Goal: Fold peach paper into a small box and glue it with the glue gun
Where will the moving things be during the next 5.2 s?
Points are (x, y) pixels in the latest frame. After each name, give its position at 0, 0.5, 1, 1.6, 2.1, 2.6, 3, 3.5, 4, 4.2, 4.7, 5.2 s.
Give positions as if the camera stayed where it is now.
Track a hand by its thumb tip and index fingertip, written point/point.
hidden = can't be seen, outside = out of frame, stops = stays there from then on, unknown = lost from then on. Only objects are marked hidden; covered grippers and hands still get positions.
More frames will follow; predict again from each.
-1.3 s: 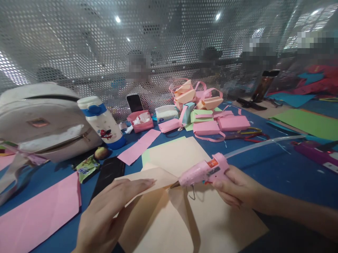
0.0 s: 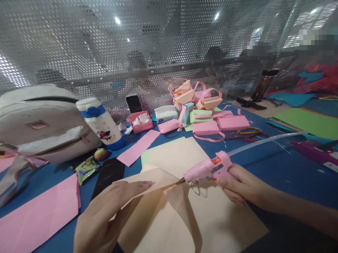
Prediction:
pink hot glue gun: (212, 168) (214, 167) (221, 171) (222, 170) (204, 171) (205, 169) (209, 168) (215, 170) (219, 177) (220, 182) (219, 177) (221, 162)
right hand: (214, 179)/(231, 199) (215, 175)/(237, 197) (218, 182)/(219, 191) (226, 177)/(248, 199) (210, 176)/(215, 195) (211, 173)/(225, 197) (214, 175)/(239, 197) (218, 176)/(238, 199) (225, 185)/(219, 188) (226, 194)/(225, 192) (224, 187)/(221, 186) (224, 165)/(232, 189)

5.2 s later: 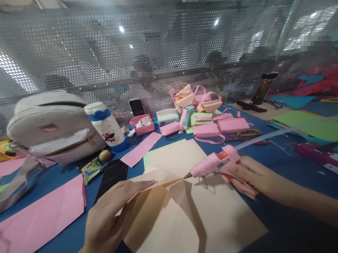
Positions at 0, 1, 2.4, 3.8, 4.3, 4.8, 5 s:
pink hot glue gun: (219, 162) (221, 141) (223, 145) stops
folded peach paper: (164, 207) (161, 218) (158, 252) (152, 188) (149, 217) (155, 228) (155, 229)
left hand: (136, 196)/(151, 188) (136, 195)/(151, 189) (154, 175)/(158, 162) (141, 180)/(151, 154) (157, 210)/(150, 212) (168, 204)/(163, 214) (170, 203)/(165, 216)
right hand: (222, 165)/(230, 188) (221, 144)/(224, 155) (165, 191)/(162, 196) (182, 190)/(178, 191) (186, 205)/(180, 200) (184, 208)/(181, 202) (186, 209)/(182, 202)

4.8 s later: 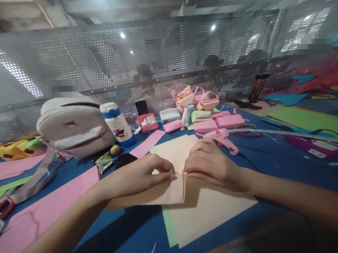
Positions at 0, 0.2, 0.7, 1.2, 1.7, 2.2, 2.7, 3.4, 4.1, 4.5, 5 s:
pink hot glue gun: (219, 135) (219, 135) (219, 135) (219, 135) (219, 135) (219, 135) (219, 135) (223, 133) (227, 133) stops
folded peach paper: (166, 190) (167, 190) (169, 193) (169, 192) (170, 195) (171, 195) (175, 190) (174, 189) (174, 191) (170, 194) (171, 197)
left hand: (176, 173)/(172, 184) (177, 174)/(173, 186) (181, 178)/(181, 187) (176, 177)/(174, 187) (177, 180)/(180, 188) (178, 180)/(180, 187) (180, 178)/(178, 188) (179, 178)/(177, 187) (180, 179)/(179, 188) (177, 179)/(179, 188) (176, 182)/(183, 188)
right hand: (188, 173)/(185, 172) (189, 173)/(186, 172) (189, 174)/(187, 175) (189, 176)/(188, 178) (188, 177)/(188, 179) (186, 175)/(186, 178) (238, 156)/(244, 151) (234, 144)/(236, 146) (231, 165)/(227, 164) (187, 180)/(192, 183) (184, 184)/(187, 181)

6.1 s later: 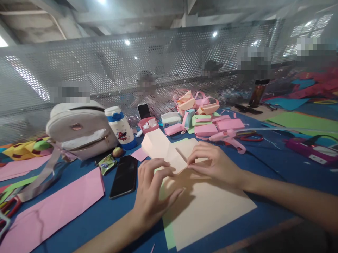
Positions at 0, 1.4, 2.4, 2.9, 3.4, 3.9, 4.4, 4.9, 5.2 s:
folded peach paper: (165, 153) (166, 156) (165, 158) (164, 158) (157, 155) (160, 196) (165, 195) (165, 198) (165, 198)
left hand: (178, 182)/(174, 176) (168, 180)/(171, 184) (169, 183)/(174, 187) (170, 182)/(173, 186) (174, 192)/(179, 178) (181, 185)/(178, 188) (183, 180)/(181, 186) (184, 182)/(181, 188) (185, 184)/(181, 189)
right hand: (186, 166)/(191, 168) (184, 178)/(187, 180) (183, 183)/(185, 185) (184, 183)/(185, 183) (184, 183)/(186, 182) (182, 177)/(184, 177) (187, 175)/(182, 174) (185, 185)/(184, 177) (185, 184)/(183, 180)

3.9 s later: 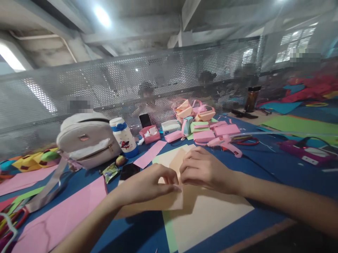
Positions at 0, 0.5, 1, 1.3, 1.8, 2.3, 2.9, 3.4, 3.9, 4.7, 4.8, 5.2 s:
right hand: (181, 180)/(183, 181) (186, 178)/(181, 178) (185, 188)/(183, 181) (185, 188)/(183, 184) (185, 185)/(182, 183) (185, 183)/(183, 184) (187, 178)/(184, 179) (184, 181)/(185, 185) (182, 183)/(183, 185) (182, 186)/(183, 188) (182, 186)/(182, 188) (180, 187)/(181, 190)

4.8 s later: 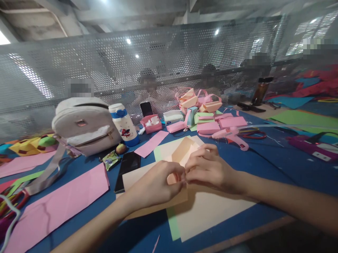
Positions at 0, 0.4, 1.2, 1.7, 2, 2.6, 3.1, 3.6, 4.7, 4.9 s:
folded peach paper: (166, 186) (164, 182) (160, 152) (165, 143) (170, 143) (173, 144) (173, 145) (167, 144) (166, 145) (166, 147)
left hand: (182, 182)/(184, 187) (180, 180)/(182, 184) (181, 158)/(186, 158) (184, 164)/(183, 162) (182, 164)/(185, 166) (183, 165)/(186, 168) (184, 166)/(188, 171) (181, 167)/(181, 159) (176, 167)/(176, 161) (175, 168)/(177, 161)
right hand: (187, 177)/(187, 178) (185, 178)/(185, 180) (185, 164)/(186, 167) (186, 163)/(190, 165) (186, 164)/(190, 166) (186, 167)/(189, 167) (187, 167)/(189, 167) (190, 162)/(190, 164) (187, 163)/(185, 165) (182, 168)/(179, 167)

